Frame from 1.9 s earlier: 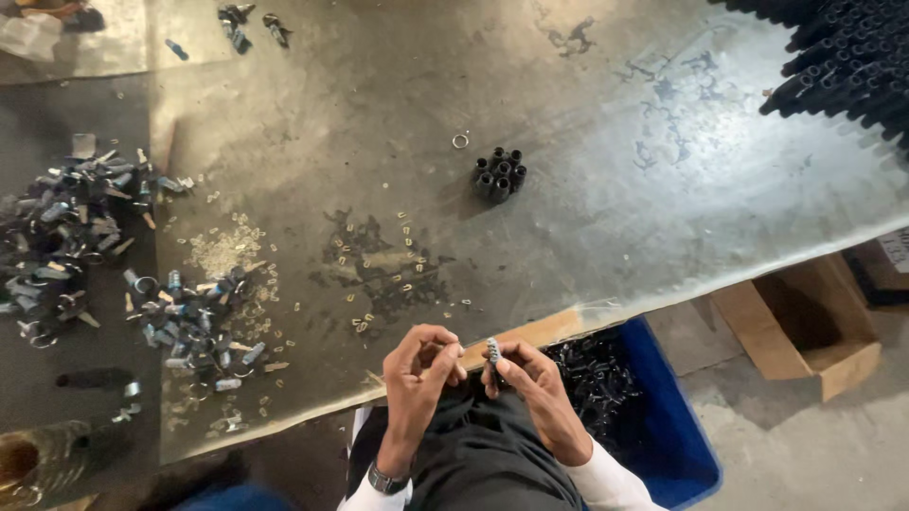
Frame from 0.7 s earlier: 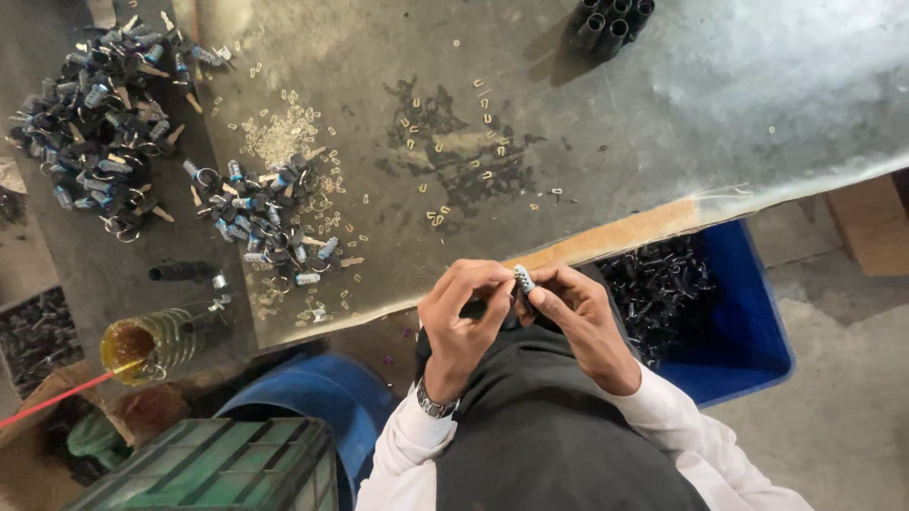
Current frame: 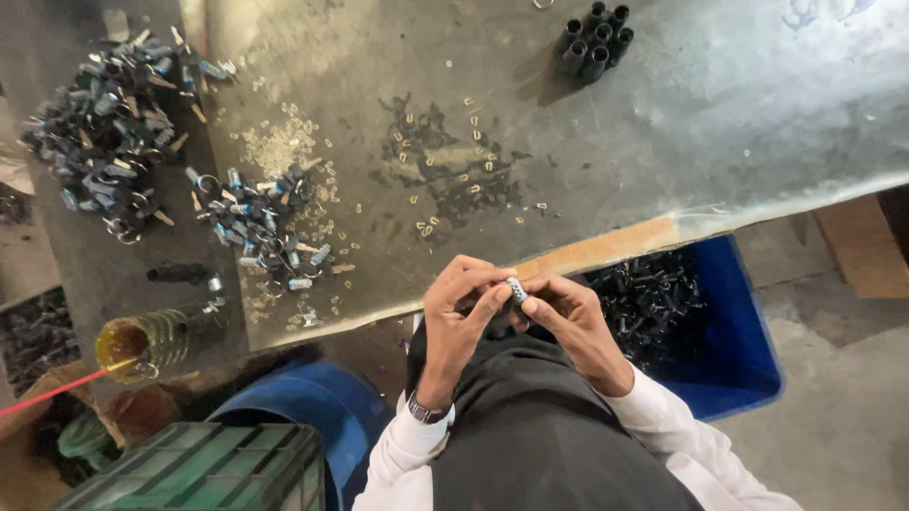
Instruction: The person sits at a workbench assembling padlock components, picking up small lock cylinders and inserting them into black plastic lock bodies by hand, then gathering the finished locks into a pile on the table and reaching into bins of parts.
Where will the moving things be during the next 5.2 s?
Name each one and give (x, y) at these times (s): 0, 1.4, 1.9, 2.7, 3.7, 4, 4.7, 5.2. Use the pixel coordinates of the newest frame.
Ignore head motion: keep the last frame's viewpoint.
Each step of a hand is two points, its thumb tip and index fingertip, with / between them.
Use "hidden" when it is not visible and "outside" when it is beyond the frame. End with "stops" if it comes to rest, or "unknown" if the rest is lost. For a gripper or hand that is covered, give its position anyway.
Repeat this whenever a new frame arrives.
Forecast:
silver lock cylinder with key: (516, 290) (504, 233) (553, 308) (547, 321) hidden hidden hidden hidden
black plastic lock body: hidden (668, 187) (613, 296) (579, 322) hidden hidden hidden hidden
left hand: (506, 288)/(507, 273) (489, 238)/(514, 213) (546, 313)/(553, 311) (535, 331)/(526, 327) (483, 263)/(484, 257) (463, 266)/(464, 258) (549, 285)/(553, 276) (552, 283)/(551, 273)
right hand: (528, 303)/(515, 296) (687, 184)/(662, 147) (631, 280)/(625, 280) (576, 300)/(579, 310) (749, 285)/(725, 273) (721, 274)/(694, 276) (629, 217)/(630, 210) (627, 194)/(627, 188)

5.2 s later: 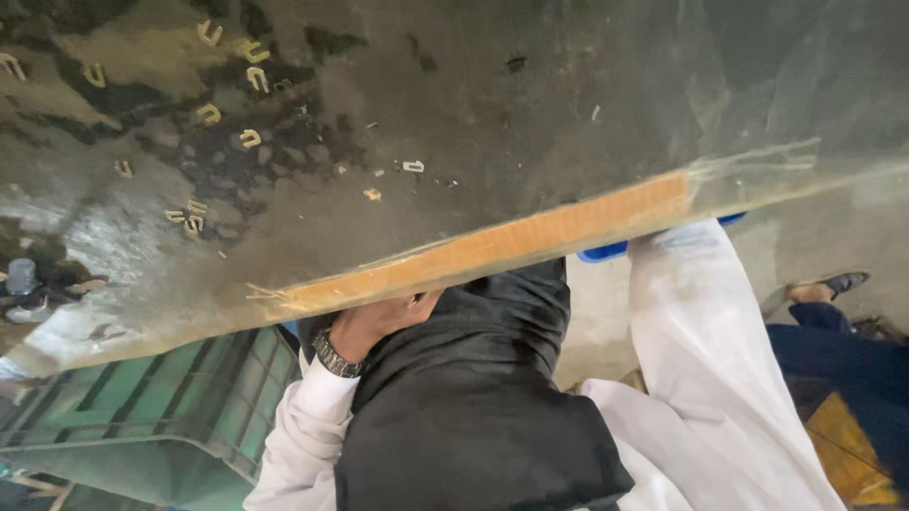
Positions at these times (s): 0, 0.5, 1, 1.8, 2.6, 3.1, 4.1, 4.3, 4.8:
silver lock cylinder with key: hidden hidden hidden (505, 418) outside outside outside outside outside
left hand: (439, 279)/(437, 261) (453, 266)/(456, 243) (461, 277)/(463, 262) (493, 480)/(498, 463) outside outside outside outside outside
right hand: (609, 42)/(613, 23) outside (645, 7)/outside (511, 421)/(515, 410) outside/(312, 505) outside outside outside outside

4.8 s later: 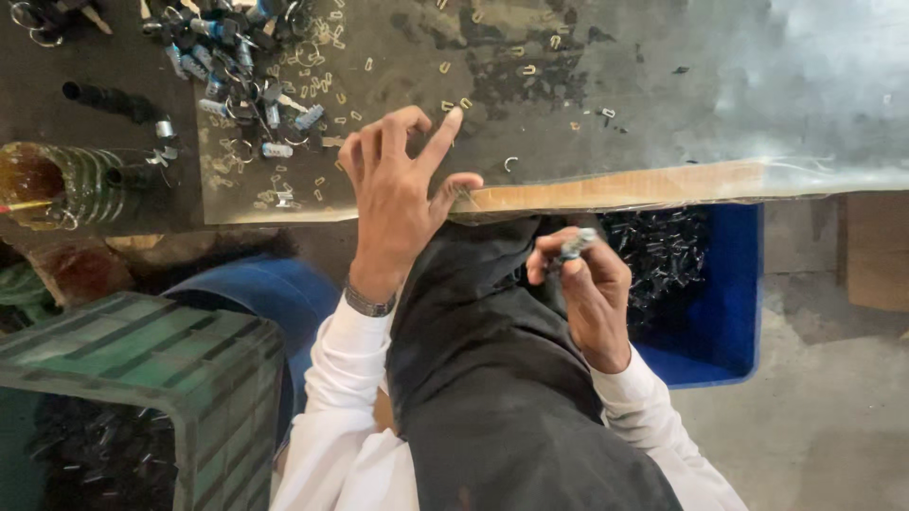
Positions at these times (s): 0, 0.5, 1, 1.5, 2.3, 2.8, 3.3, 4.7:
silver lock cylinder with key: (575, 246) (539, 236) (523, 244) (527, 250) (534, 253) (463, 260) (442, 268) (535, 273)
left hand: (482, 179)/(453, 118) (437, 213)/(430, 200) (490, 234)/(480, 206) (509, 244)/(509, 230) (522, 249)/(517, 237) (466, 267)/(473, 255) (442, 270)/(455, 258) (513, 276)/(514, 265)
right hand: (574, 263)/(545, 244) (541, 254)/(524, 236) (525, 262)/(510, 249) (529, 270)/(519, 261) (535, 273)/(528, 266) (651, 135)/(641, 134) outside (571, 239)/(571, 252)

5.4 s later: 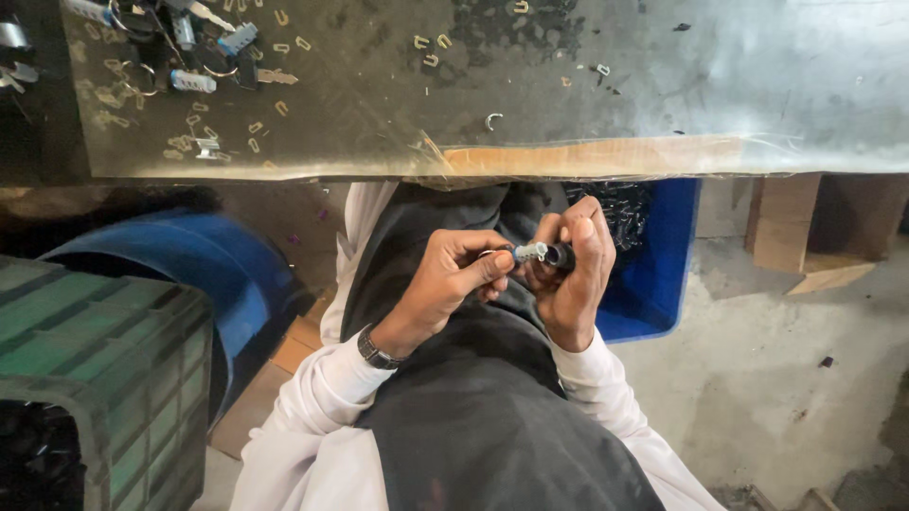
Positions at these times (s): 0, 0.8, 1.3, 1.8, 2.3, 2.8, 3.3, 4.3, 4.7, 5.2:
silver lock cylinder with key: (237, 40) (237, 40) (343, 102) (452, 165) (515, 236) (519, 219) (507, 217) (477, 228) (499, 214) (501, 225)
silver lock cylinder with key: hidden hidden hidden outside outside outside outside (293, 58) stops
left hand: (510, 256)/(515, 271) (528, 279)/(536, 260) (276, 56)/(257, 4) (493, 184)/(478, 157) (541, 163)/(534, 153) (448, 63)/(438, 33) (316, 47)/outside (461, 145)/(422, 63) (460, 202)/(458, 193) (491, 227)/(489, 217)
right hand: (594, 216)/(571, 237) (552, 240)/(551, 257) (623, 212)/(617, 198) (516, 229)/(543, 179) (522, 248)/(514, 247) (528, 229)/(519, 230) (528, 226)/(508, 232) (475, 254)/(477, 241) (513, 235)/(509, 227) (515, 241)/(506, 227)

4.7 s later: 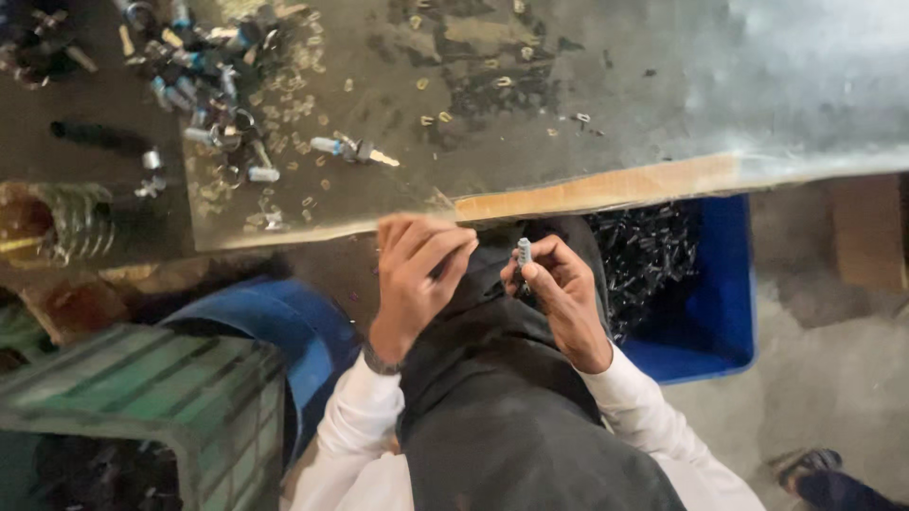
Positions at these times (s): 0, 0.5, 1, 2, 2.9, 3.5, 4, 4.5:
silver lock cylinder with key: (524, 253) (530, 260) (524, 263) (544, 263) (531, 291) (493, 272) (507, 257) (513, 266)
black plastic lock body: hidden hidden hidden hidden hidden hidden (738, 156) (559, 261)
left hand: (470, 241)/(466, 234) (500, 260)/(496, 252) (512, 262)/(508, 253) (531, 264)/(530, 254) (534, 290)/(535, 267) (493, 277)/(509, 265) (487, 264)/(509, 261) (491, 264)/(503, 270)
right hand: (526, 267)/(523, 261) (528, 272)/(520, 261) (538, 271)/(517, 258) (542, 274)/(537, 257) (568, 299)/(559, 270) unknown

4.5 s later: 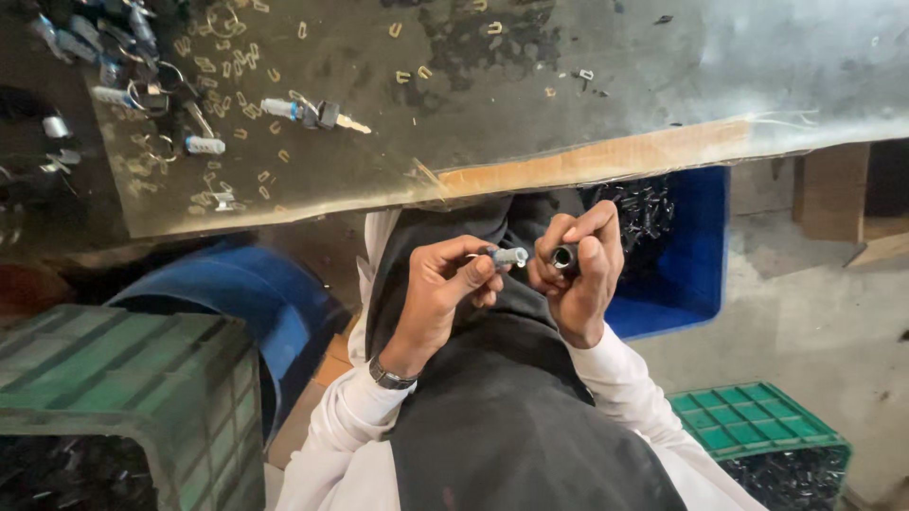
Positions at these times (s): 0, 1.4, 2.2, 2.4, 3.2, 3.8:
silver lock cylinder with key: (287, 109) (310, 123) (531, 221) (517, 232) stops
left hand: (487, 261)/(499, 264) (325, 129)/(308, 111) (418, 209)/(394, 171) (412, 230)/(400, 224) (488, 254)/(486, 243) (506, 243)/(502, 235)
right hand: (598, 239)/(581, 236) (534, 260)/(546, 234) (542, 242)/(515, 231) (522, 254)/(504, 227) (527, 253)/(506, 243) (532, 248)/(516, 246)

